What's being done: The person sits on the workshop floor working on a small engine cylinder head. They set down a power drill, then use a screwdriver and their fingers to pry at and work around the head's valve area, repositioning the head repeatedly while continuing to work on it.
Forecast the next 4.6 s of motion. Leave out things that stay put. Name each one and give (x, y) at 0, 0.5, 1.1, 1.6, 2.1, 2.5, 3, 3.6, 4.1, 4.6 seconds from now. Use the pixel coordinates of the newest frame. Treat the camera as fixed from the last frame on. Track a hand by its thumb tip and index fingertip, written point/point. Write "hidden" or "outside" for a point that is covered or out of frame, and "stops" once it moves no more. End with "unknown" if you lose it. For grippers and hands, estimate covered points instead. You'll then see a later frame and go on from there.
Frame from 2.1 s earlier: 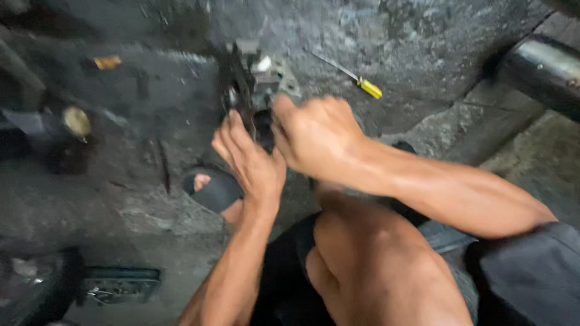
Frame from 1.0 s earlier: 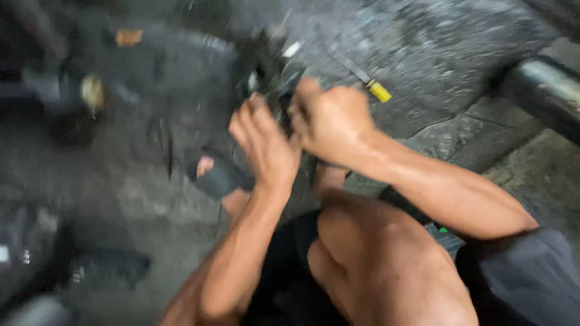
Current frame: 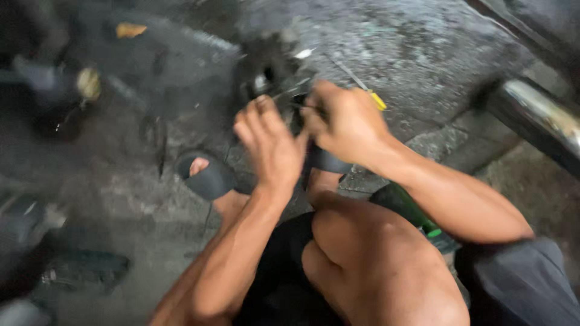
finned metal cylinder head: (275, 80) (274, 82) (277, 78) (278, 77) (278, 74) (283, 74) (271, 71) (264, 75) (258, 71) (259, 73)
slim steel scraper tool: (310, 107) (306, 108) (300, 110) (307, 102) (308, 102) (314, 104) (356, 115) (293, 94) (278, 85) (274, 83)
left hand: (306, 124)/(257, 87) (298, 128)/(253, 84) (303, 115)/(259, 84) (303, 119)/(259, 83) (298, 119)/(260, 83) (303, 119)/(267, 83) (280, 114)/(240, 68) (262, 122)/(235, 58) (260, 124)/(232, 59) (260, 124)/(230, 59)
right hand: (312, 118)/(320, 111) (316, 140)/(317, 130) (316, 127)/(325, 124) (322, 123)/(330, 120) (317, 122)/(328, 122) (311, 109)/(326, 113) (351, 117)/(352, 105) (307, 110)/(312, 103) (291, 104)/(304, 100) (293, 108)/(299, 95)

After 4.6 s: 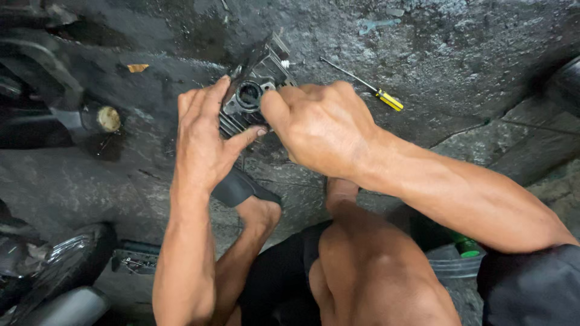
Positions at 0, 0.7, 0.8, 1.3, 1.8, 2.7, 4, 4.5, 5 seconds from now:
finned metal cylinder head: (256, 88) (251, 85) (246, 78) (248, 59) (226, 121) (228, 110) (243, 128) stops
slim steel scraper tool: (260, 101) (282, 83) (289, 79) (304, 77) (318, 68) (248, 105) (276, 103) (263, 119) (267, 125)
left hand: (262, 137)/(225, 79) (259, 129)/(218, 58) (260, 103)/(213, 35) (267, 107)/(207, 39) (257, 138)/(184, 117) (265, 135)/(186, 104) (285, 135)/(196, 130) (284, 133)/(203, 136) (282, 132)/(193, 119)
right hand: (284, 122)/(285, 110) (288, 92)/(307, 89) (294, 81)/(310, 79) (304, 79)/(310, 59) (304, 71)/(293, 68) (319, 45)/(300, 83) (271, 85)/(289, 74) (285, 137)/(276, 118) (276, 139)/(277, 126)

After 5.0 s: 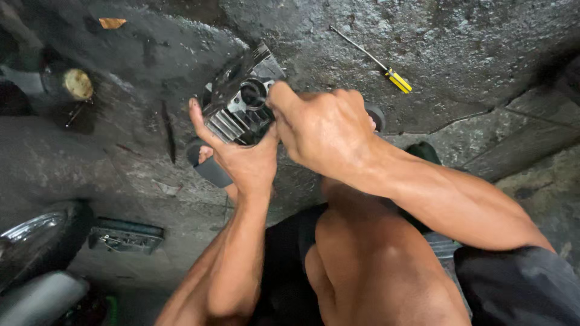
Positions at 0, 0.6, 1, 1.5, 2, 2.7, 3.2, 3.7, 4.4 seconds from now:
slim steel scraper tool: (267, 101) hidden hidden hidden hidden hidden hidden (279, 103) hidden
left hand: (282, 109)/(182, 89) (277, 109)/(180, 84) (279, 111)/(180, 87) (272, 100)/(173, 79) (273, 91)/(167, 70) (284, 102)/(173, 70) (280, 106)/(181, 79) (288, 109)/(175, 77) (276, 102)/(175, 79)
right hand: (277, 118)/(279, 103) (275, 114)/(277, 97) (283, 123)/(280, 103) (265, 123)/(267, 106) (259, 113)/(262, 97) (274, 115)/(274, 104) (269, 110)/(273, 95) (297, 119)/(295, 92) (276, 120)/(280, 109)

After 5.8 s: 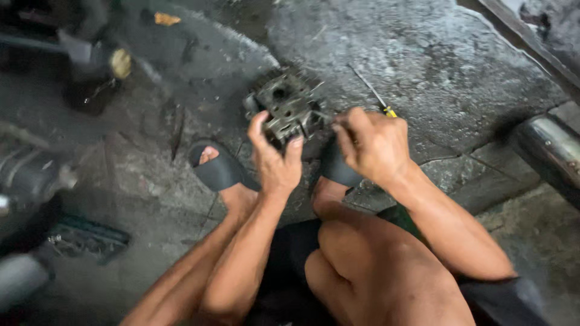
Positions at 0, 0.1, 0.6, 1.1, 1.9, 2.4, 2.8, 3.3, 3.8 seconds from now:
finned metal cylinder head: (285, 106) (284, 106) (285, 111) (293, 112) (291, 110) (278, 115) (278, 112) (281, 111) (293, 111)
slim steel scraper tool: (330, 118) (326, 123) (304, 128) (301, 130) (295, 126) (324, 128) (329, 133) (306, 130) (332, 131)
left hand: (307, 117)/(260, 88) (304, 120)/(254, 86) (278, 127)/(240, 91) (293, 125)/(249, 84) (293, 113)/(248, 76) (248, 129)/(234, 89) (264, 133)/(234, 97) (270, 131)/(241, 96) (313, 131)/(268, 96)
right hand: (332, 127)/(340, 124) (330, 131)/(337, 128) (306, 141)/(319, 141) (309, 149)/(313, 144) (305, 149)/(311, 140) (325, 133)/(338, 134) (336, 141)/(342, 135) (311, 137)/(322, 137) (329, 129)/(340, 126)

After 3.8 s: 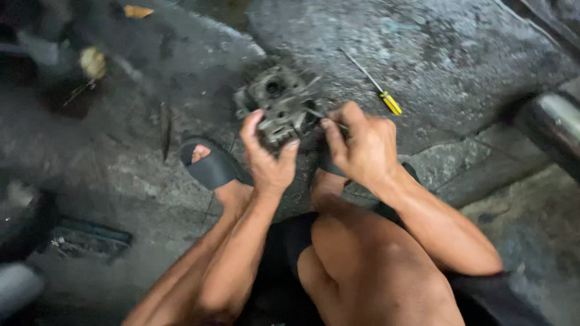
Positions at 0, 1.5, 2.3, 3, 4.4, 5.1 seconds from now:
finned metal cylinder head: (281, 101) (279, 97) (283, 98) (279, 94) (263, 72) (262, 64)
slim steel scraper tool: (326, 120) (300, 80) (306, 82) (410, 5) stops
yellow-handled screwdriver: (376, 86) (376, 86) (376, 86) (376, 86) (298, 30) (318, 40)
left hand: (304, 122)/(253, 87) (309, 131)/(267, 92) (315, 134)/(267, 88) (289, 145)/(236, 82) (255, 85)/(232, 62) (262, 62)/(231, 37)
right hand: (322, 118)/(333, 115) (297, 84)/(298, 68) (316, 87)/(328, 78) (386, 78)/(413, 50) (283, 40)/(286, 47) outside/(326, 53)

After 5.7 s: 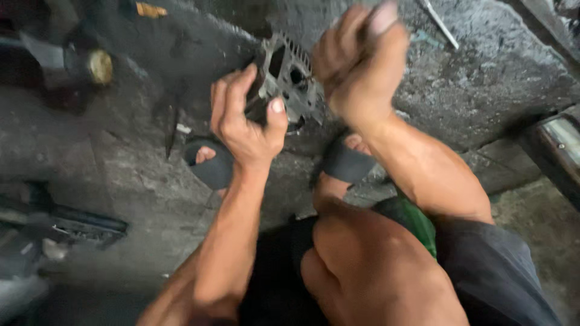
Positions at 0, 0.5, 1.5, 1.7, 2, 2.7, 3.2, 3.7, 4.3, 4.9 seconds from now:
finned metal cylinder head: (287, 83) (289, 83) (285, 87) (287, 88) (289, 86) (285, 93) (281, 90) (281, 96) (272, 99) (288, 94)
yellow-handled screwdriver: (349, 54) (373, 87) (350, 63) (376, 87) (357, 100) (345, 94) (319, 112) (358, 130) (346, 131) (368, 74)
left hand: (290, 77)/(254, 43) (290, 81)/(254, 47) (293, 93)/(257, 54) (294, 88)/(257, 51) (289, 101)/(253, 63) (267, 106)/(235, 65) (268, 98)/(234, 61) (298, 107)/(257, 67) (300, 109)/(258, 70) (297, 113)/(258, 70)
right hand: (397, 6)/(352, 65) (458, 89)/(391, 102) (405, 42)/(359, 81) (454, 72)/(391, 94) (410, 122)/(360, 124) (410, 79)/(359, 100) (332, 138)/(318, 130) (391, 160)/(359, 142) (355, 165)/(339, 140) (440, 61)/(383, 87)

